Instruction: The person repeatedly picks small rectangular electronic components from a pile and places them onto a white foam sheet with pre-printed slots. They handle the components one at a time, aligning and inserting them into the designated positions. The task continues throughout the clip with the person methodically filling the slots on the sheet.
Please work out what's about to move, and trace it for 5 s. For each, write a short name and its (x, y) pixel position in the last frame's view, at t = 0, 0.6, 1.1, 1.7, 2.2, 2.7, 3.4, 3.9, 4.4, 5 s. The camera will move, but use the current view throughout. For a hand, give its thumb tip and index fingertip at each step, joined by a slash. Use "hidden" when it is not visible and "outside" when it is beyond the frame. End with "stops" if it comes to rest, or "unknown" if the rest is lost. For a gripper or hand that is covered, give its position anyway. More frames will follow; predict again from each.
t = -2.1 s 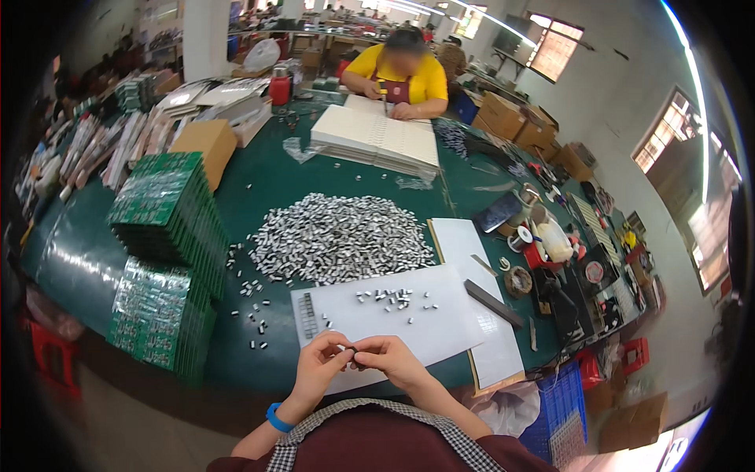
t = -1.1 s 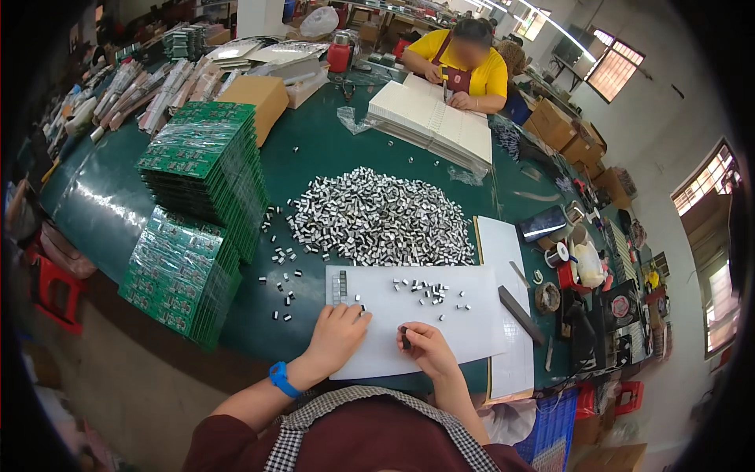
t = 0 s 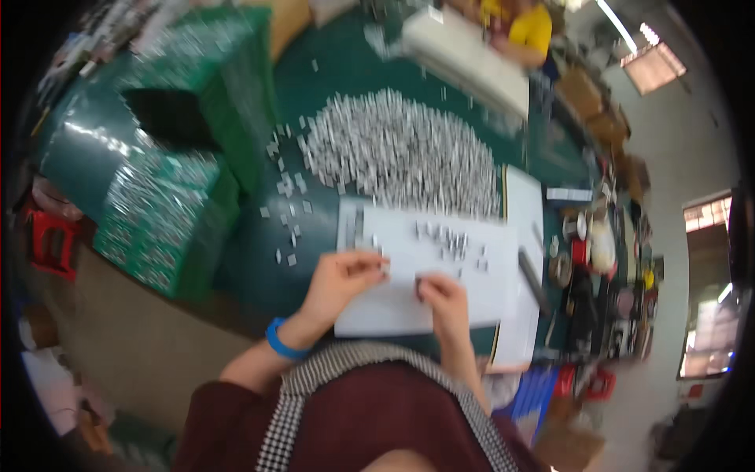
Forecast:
short black adhesive foam strip: (420, 287) (417, 292) (422, 299) (406, 298) (403, 300) (400, 303) (390, 304) (400, 296) stops
small silver heat sink: hidden hidden (356, 252) (390, 295) (394, 300) (394, 300) (381, 303) hidden hidden hidden
small silver heat sink: hidden hidden hidden hidden hidden hidden hidden (356, 245) (384, 279) (391, 300)
left hand: (382, 277)/(389, 265) (380, 282)/(385, 264) (347, 267)/(356, 254) (385, 290)/(391, 289) (390, 295)/(391, 291) (393, 296)/(389, 285) (374, 302)/(384, 285) (349, 264)/(359, 251) (377, 276)/(382, 271) (387, 297)/(391, 293)
right hand: (422, 292)/(420, 283) (416, 300)/(419, 287) (421, 302)/(421, 292) (404, 304)/(410, 291) unknown

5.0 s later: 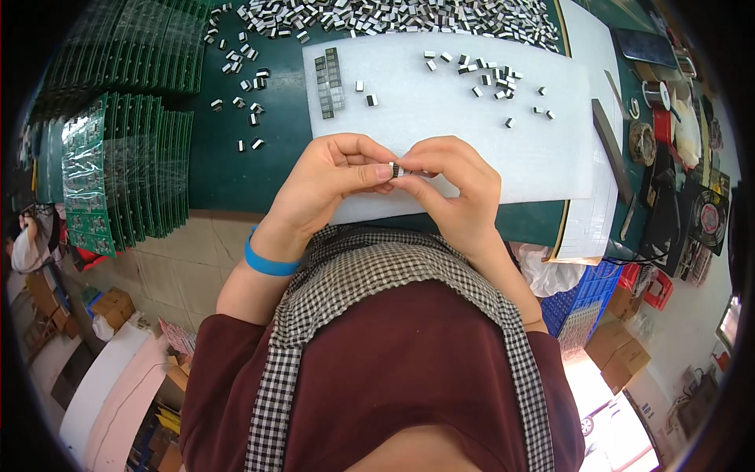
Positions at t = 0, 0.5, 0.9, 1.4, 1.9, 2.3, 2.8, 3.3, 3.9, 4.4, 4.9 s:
short black adhesive foam strip: (406, 171) (421, 168) (409, 152) (405, 166) (413, 157) (409, 152) (405, 164) (401, 170) (416, 150) (412, 153) (410, 155)
small silver heat sink: hidden (331, 110) (344, 121) (391, 164) hidden hidden hidden hidden hidden hidden hidden
small silver heat sink: hidden hidden hidden hidden hidden (327, 106) (391, 163) (391, 169) hidden hidden hidden
small silver heat sink: hidden hidden hidden hidden hidden hidden (339, 106) (339, 106) (339, 100) (404, 150) (405, 152)
left hand: (385, 167)/(394, 160) (325, 129)/(331, 115) (337, 126)/(338, 117) (379, 156)/(395, 156) (318, 129)/(321, 113) (320, 129)/(331, 105) (381, 160)/(391, 150) (386, 168)/(393, 156) (333, 127)/(344, 99) (390, 148)/(400, 139) (402, 157)/(406, 146)
right hand: (402, 179)/(405, 161) (421, 156)/(414, 154) (413, 162)/(413, 143) (401, 173)/(408, 153) (412, 169)/(408, 153) (416, 163)/(411, 146) (406, 171)/(411, 127) (402, 178)/(401, 138) (419, 161)/(415, 145) (414, 162)/(425, 115) (417, 164)/(413, 128)

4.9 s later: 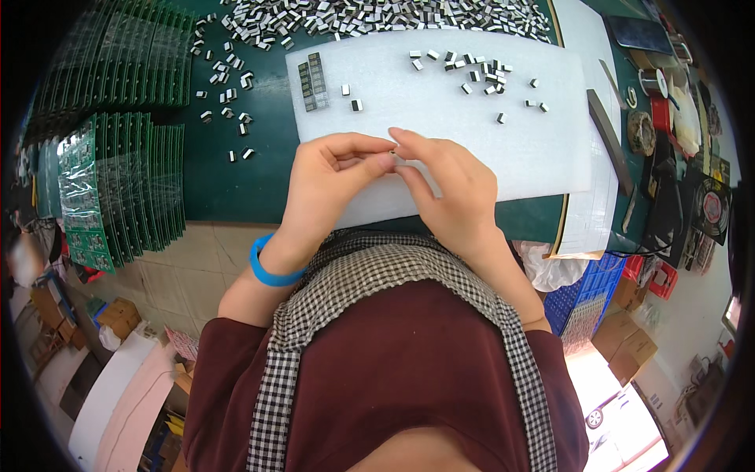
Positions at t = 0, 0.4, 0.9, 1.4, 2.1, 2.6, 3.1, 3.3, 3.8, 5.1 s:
small silver heat sink: (310, 106) (310, 106) (322, 114) (392, 158) hidden hidden hidden hidden hidden hidden
left hand: (391, 160)/(396, 149) (287, 115)/(286, 90) (314, 121)/(315, 107) (381, 151)/(390, 132) (332, 87)/(338, 51) (581, 236)/(597, 234) (577, 253)/(591, 249) (580, 255)/(591, 251) (578, 244)/(593, 243) (578, 242)/(594, 240)
right hand: (407, 167)/(400, 131) (408, 162)/(411, 125) (409, 157)/(422, 107) (398, 167)/(412, 115) (584, 267)/(573, 255) (599, 245)/(587, 238) (598, 249)/(584, 236) (592, 245)/(584, 238) (589, 265)/(580, 257) (588, 248)/(578, 237)

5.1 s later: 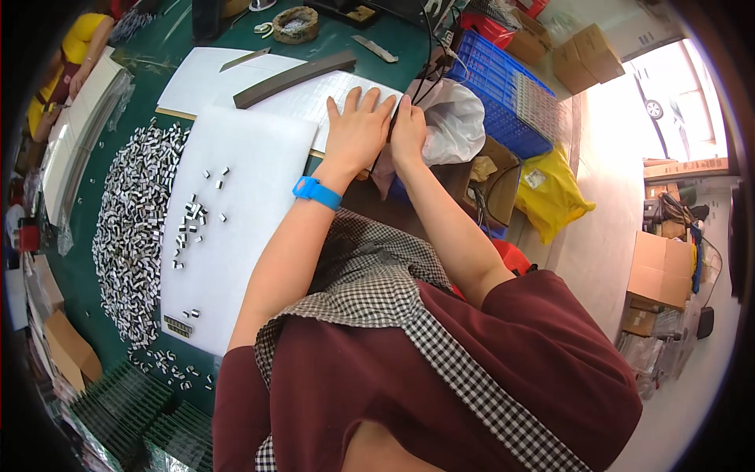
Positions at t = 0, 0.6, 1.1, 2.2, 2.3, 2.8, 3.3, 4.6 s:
long black adhesive foam strip: (394, 122) (399, 120) (349, 146) (227, 271) (226, 273) (227, 315) (235, 319) (232, 303)
small silver heat sink: hidden hidden hidden (211, 333) (211, 330) (224, 334) (230, 332) hidden
left hand: (387, 118)/(392, 98) (390, 120)/(396, 99) (238, 249)/(226, 234) (218, 341)/(205, 336) (220, 339)/(210, 333) (219, 342)/(217, 329) (227, 339)/(226, 331) (222, 336)/(213, 329)
right hand: (409, 101)/(399, 108) (415, 102)/(399, 109) (335, 116)/(323, 125) (208, 255)/(211, 272) (208, 261)/(210, 275) (231, 319)/(222, 313) (238, 326)/(222, 322) (235, 308)/(232, 303)

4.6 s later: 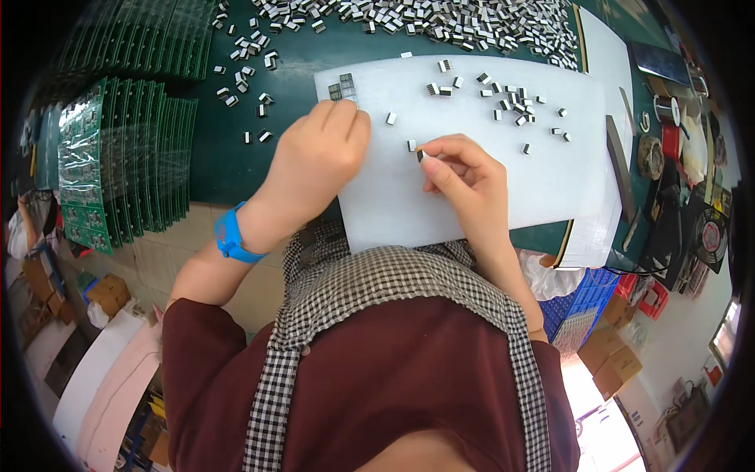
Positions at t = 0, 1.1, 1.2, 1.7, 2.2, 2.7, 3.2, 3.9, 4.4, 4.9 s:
long black adhesive foam strip: (425, 158) (417, 168) (424, 161) (429, 160) (440, 175) (424, 188) (438, 181) (432, 175) (435, 180) (431, 186)
small silver heat sink: hidden hidden hidden (354, 114) (412, 164) (399, 177) hidden hidden hidden hidden
small silver heat sink: hidden hidden hidden hidden hidden (342, 125) (339, 117) (392, 167) (405, 176) (388, 178)
left hand: (346, 136)/(355, 122) (342, 141)/(346, 122) (322, 120)/(322, 96) (349, 131)/(356, 124) (401, 156)/(407, 142) (399, 177)/(401, 156) (332, 142)/(344, 118) (382, 167)/(389, 152) (393, 170)/(405, 163) (375, 180)/(392, 163)
right hand: (424, 167)/(420, 154) (417, 173)/(412, 157) (424, 165)/(417, 151) (432, 165)/(424, 147) (418, 179)/(430, 160) (406, 193)/(409, 176) (426, 165)/(417, 150) (412, 184)/(417, 163) (415, 192)/(420, 171) (407, 196)/(408, 173)

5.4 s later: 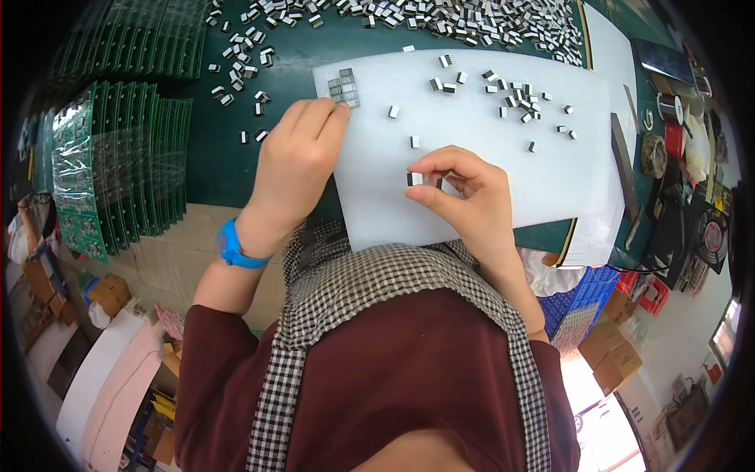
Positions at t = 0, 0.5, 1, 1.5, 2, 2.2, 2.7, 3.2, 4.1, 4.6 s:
long black adhesive foam strip: (431, 181) (439, 186) (434, 186) (434, 179) (433, 172) (437, 184) (443, 187) (446, 182) (445, 180) (455, 185)
small silver heat sink: (342, 110) (403, 175) (406, 176) hidden hidden hidden hidden hidden hidden hidden
small silver heat sink: hidden (339, 110) (339, 110) (339, 110) (330, 101) (406, 172) (411, 178) hidden hidden hidden
small silver heat sink: hidden hidden hidden hidden hidden (339, 102) (339, 102) (339, 102) (351, 108) (423, 179)
left hand: (335, 128)/(341, 111) (391, 169)/(401, 162) (400, 174)/(404, 166) (284, 103)/(295, 75) (332, 115)/(333, 101) (395, 164)/(404, 155) (404, 174)/(410, 168) (337, 118)/(342, 94) (347, 120)/(351, 101) (409, 172)/(419, 166)
right hand: (412, 192)/(415, 173) (415, 193)/(424, 173) (417, 187)/(423, 174) (413, 191)/(418, 169) (417, 181)/(421, 156) (414, 185)/(417, 161) (416, 188)/(417, 169) (431, 173)/(432, 123) (443, 183)/(436, 156) (429, 190)/(446, 153)

